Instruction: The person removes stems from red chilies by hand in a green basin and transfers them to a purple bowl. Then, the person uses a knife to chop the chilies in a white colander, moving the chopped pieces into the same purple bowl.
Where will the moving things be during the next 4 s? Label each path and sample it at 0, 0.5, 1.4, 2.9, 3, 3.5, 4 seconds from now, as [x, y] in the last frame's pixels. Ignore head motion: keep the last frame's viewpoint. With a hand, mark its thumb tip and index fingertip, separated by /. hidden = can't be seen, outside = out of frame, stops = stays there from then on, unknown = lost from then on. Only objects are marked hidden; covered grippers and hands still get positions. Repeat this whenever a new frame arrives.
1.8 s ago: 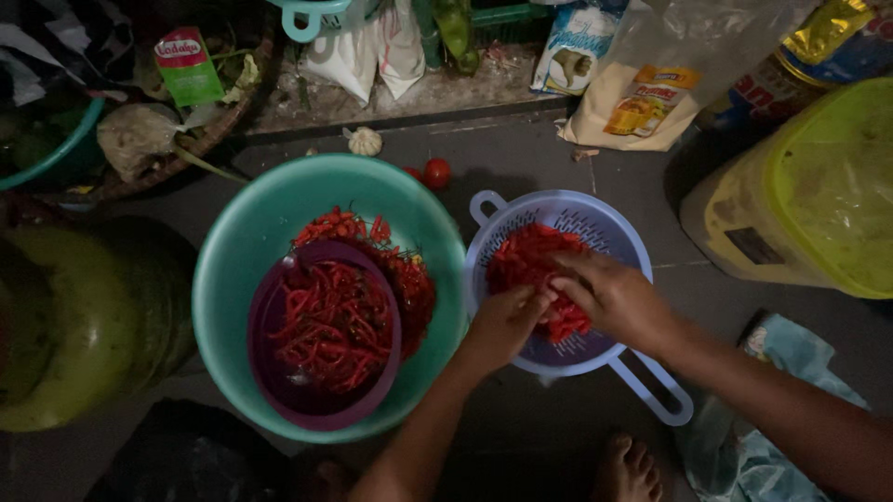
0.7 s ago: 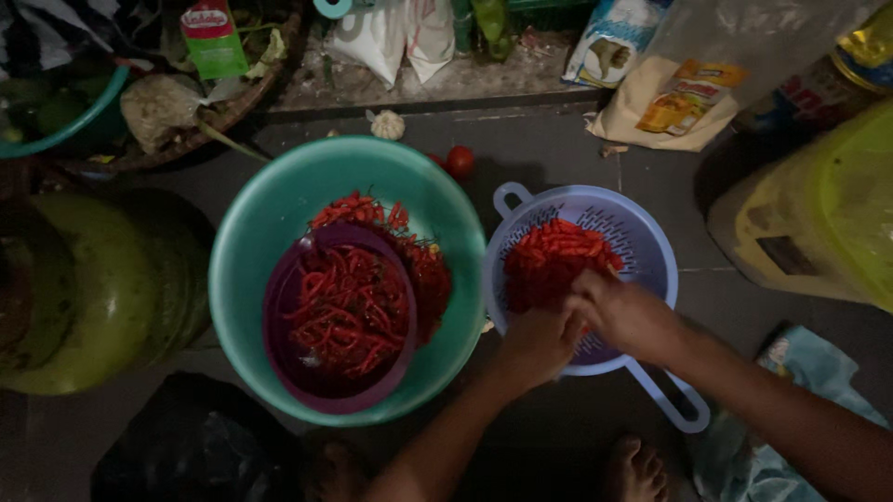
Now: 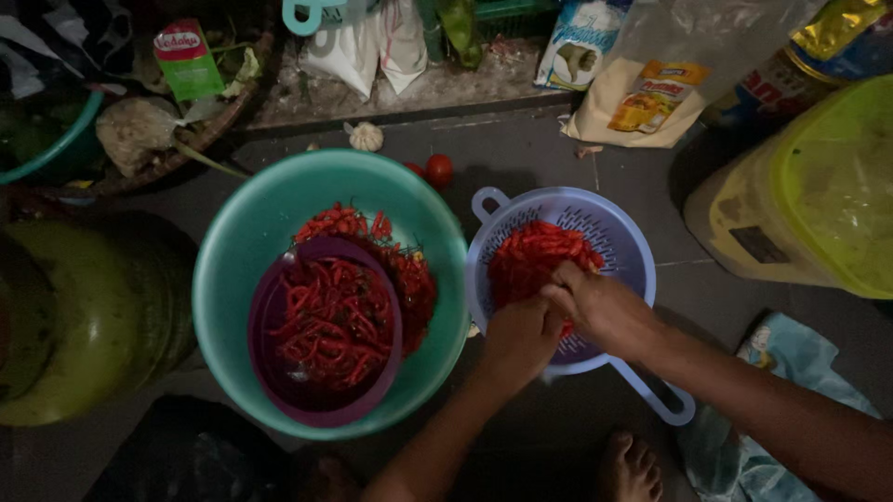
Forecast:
kitchen knife with wooden handle: hidden hidden hidden [850, 315] [823, 320] [560, 430] [574, 439]
lavender plastic colander: [561, 280] [561, 280] [561, 280] [561, 280] [561, 280] [581, 354] [562, 384]
left hand: [559, 307]/[548, 319] [564, 303]/[547, 263] [428, 236]/[418, 173] [456, 493]/[427, 425] [468, 454]/[435, 405] [441, 472]/[432, 452] [330, 374]/[327, 365]
right hand: [546, 293]/[561, 291] [562, 276]/[559, 248] [588, 227]/[570, 202] [818, 355]/[818, 316] [796, 368]/[798, 342] [564, 474]/[570, 409] [590, 482]/[587, 465]

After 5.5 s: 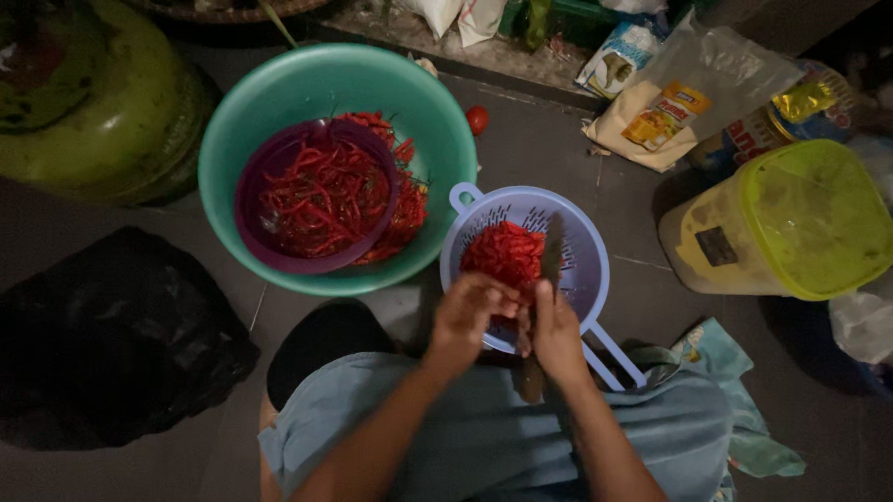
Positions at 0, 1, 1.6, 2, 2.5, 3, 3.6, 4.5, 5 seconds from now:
kitchen knife with wooden handle: [544, 296] [538, 299] [565, 307] [564, 309] [566, 306] [535, 282] [556, 283] [528, 302] [522, 300]
long red chili: hidden hidden hidden [337, 206] [335, 231] [493, 312] [517, 320] [502, 309] [506, 305]
left hand: [494, 293]/[499, 288] [520, 298]/[518, 292] [449, 336]/[447, 334] [370, 220]/[350, 222] [352, 232]/[348, 229] [483, 326]/[480, 316] [506, 322]/[503, 321] [495, 313]/[495, 304] [501, 311]/[499, 309]
right hand: [545, 281]/[527, 304] [533, 291]/[523, 292] [554, 289]/[542, 288] [548, 289]/[540, 282] [564, 284]/[546, 277] [527, 286]/[527, 277] [545, 271]/[538, 285] [531, 295]/[522, 305] [519, 293]/[514, 294]

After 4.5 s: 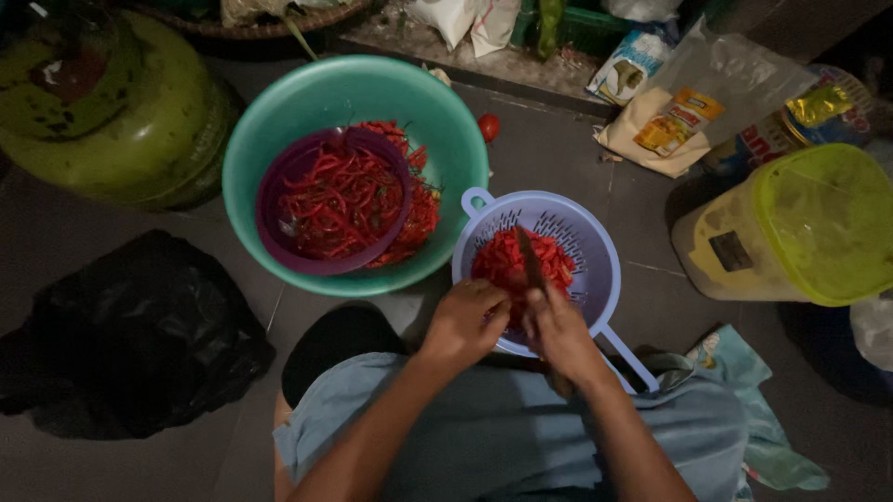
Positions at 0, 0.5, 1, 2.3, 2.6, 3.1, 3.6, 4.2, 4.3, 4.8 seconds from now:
kitchen knife with wooden handle: [539, 300] [532, 297] [555, 294] [583, 308] [564, 299] [549, 309] [564, 304] [547, 303] [555, 299] [560, 287]
small bunch of long red chilies: hidden hidden hidden [349, 183] [397, 211] [490, 282] [496, 295] [509, 295] [512, 298] [523, 299]
left hand: [504, 309]/[505, 300] [511, 308]/[509, 305] [505, 324]/[499, 327] [364, 180]/[359, 193] [397, 214]/[404, 216] [489, 288]/[493, 276] [495, 301]/[502, 294] [503, 301]/[509, 299] [501, 297]/[508, 290] [516, 308]/[519, 302]
right hand: [541, 292]/[532, 302] [529, 290]/[524, 292] [553, 275]/[542, 288] [565, 291]/[570, 272] [568, 278]/[537, 289] [558, 284]/[528, 317] [569, 285]/[548, 294] [541, 293]/[531, 302] [545, 285]/[538, 292] [560, 260]/[544, 285]

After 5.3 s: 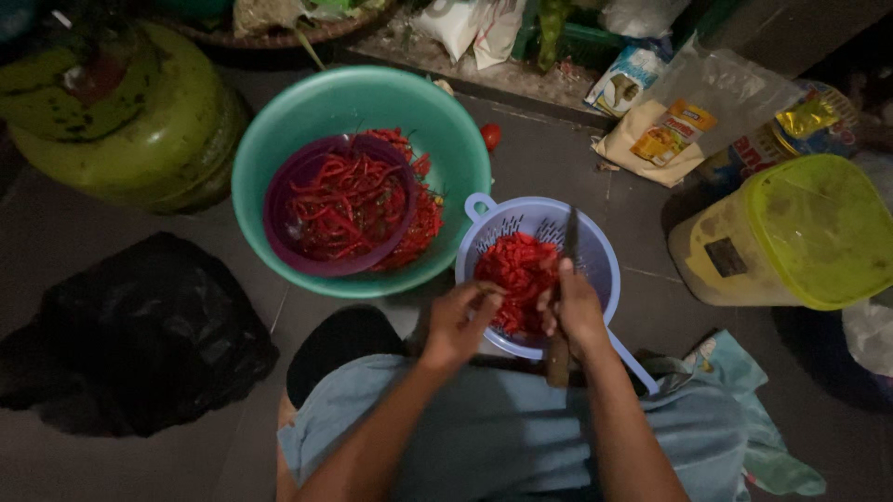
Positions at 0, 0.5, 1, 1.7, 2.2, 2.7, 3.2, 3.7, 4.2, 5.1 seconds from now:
kitchen knife with wooden handle: [565, 289] [569, 284] [549, 291] [541, 293] [535, 300] [560, 306] [571, 293] [535, 295] [540, 298] [567, 285]
small bunch of long red chilies: [504, 296] [513, 293] [514, 291] [525, 299] [522, 305] hidden hidden hidden hidden hidden
long red chili: hidden hidden hidden hidden hidden hidden [371, 203] [500, 276] [518, 290] [534, 298]
left hand: [499, 295]/[503, 290] [506, 296]/[507, 287] [505, 294]/[501, 278] [520, 306]/[517, 300] [519, 309]/[516, 303] [405, 270]/[407, 258] [368, 210]/[368, 200] [488, 284]/[492, 272] [509, 293]/[510, 284] [520, 306]/[521, 296]
right hand: [567, 257]/[546, 277] [562, 266]/[545, 278] [536, 281]/[534, 288] [533, 276]/[523, 296] [529, 289]/[522, 299] [543, 288]/[541, 300] [570, 278]/[555, 271] [535, 290]/[522, 302] [544, 291]/[529, 294] [560, 269]/[544, 286]

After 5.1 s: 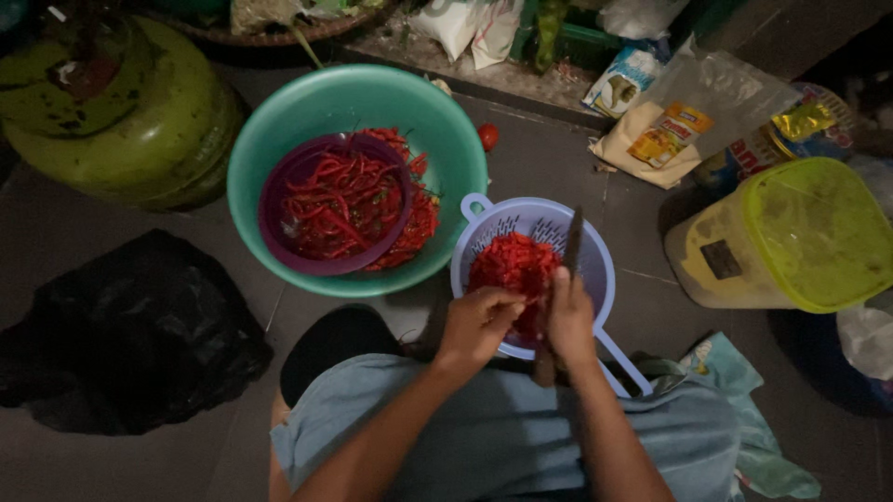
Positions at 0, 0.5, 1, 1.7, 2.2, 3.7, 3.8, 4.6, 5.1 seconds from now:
kitchen knife with wooden handle: [564, 287] [541, 301] [553, 313] [548, 306] [532, 309] [548, 297] [551, 291] [557, 299] [536, 305]
long red chili: hidden hidden [333, 217] [386, 236] [501, 282] [526, 306] [528, 306] [520, 300] [521, 311]
left hand: [517, 307]/[518, 298] [527, 313]/[521, 310] [344, 228]/[339, 215] [377, 228]/[386, 222] [498, 291]/[500, 274] [517, 310]/[513, 305] [519, 310]/[513, 306] [511, 301]/[509, 297] [514, 316]/[513, 314]
right hand: [557, 271]/[541, 288] [545, 284]/[534, 295] [534, 297]/[531, 302] [541, 291]/[526, 286] [527, 297]/[516, 306] [542, 280]/[535, 290] [553, 274]/[538, 288] [552, 280]/[535, 294] [533, 294]/[522, 307]

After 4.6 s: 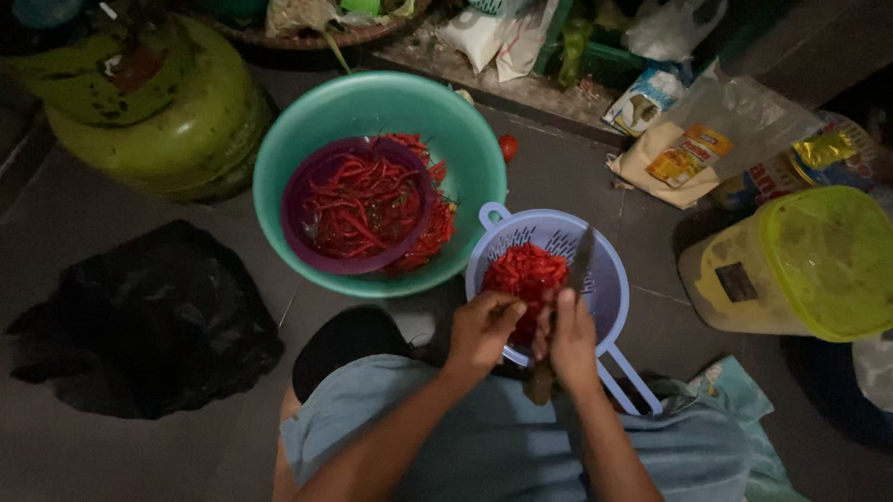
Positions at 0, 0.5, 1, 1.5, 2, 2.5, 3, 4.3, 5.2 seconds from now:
kitchen knife with wooden handle: [567, 307] [545, 311] [558, 317] [558, 319] [562, 313] [548, 303] [551, 305] [571, 303] [575, 307]
long red chili: hidden hidden hidden [323, 199] [389, 208] [532, 306] [535, 313] stops
left hand: [521, 305]/[519, 302] [524, 320]/[522, 318] [437, 324]/[433, 318] [340, 227]/[338, 223] [387, 197]/[394, 191] [530, 317]/[529, 305] [531, 321]/[526, 317] [528, 331]/[528, 322] [524, 332]/[508, 339]
right hand: [563, 288]/[545, 300] [543, 300]/[531, 313] [540, 297]/[541, 299] [541, 302]/[538, 297] [562, 295]/[545, 286] [544, 301]/[543, 290] [555, 304]/[548, 303] [565, 292]/[562, 290] [568, 297]/[560, 306]

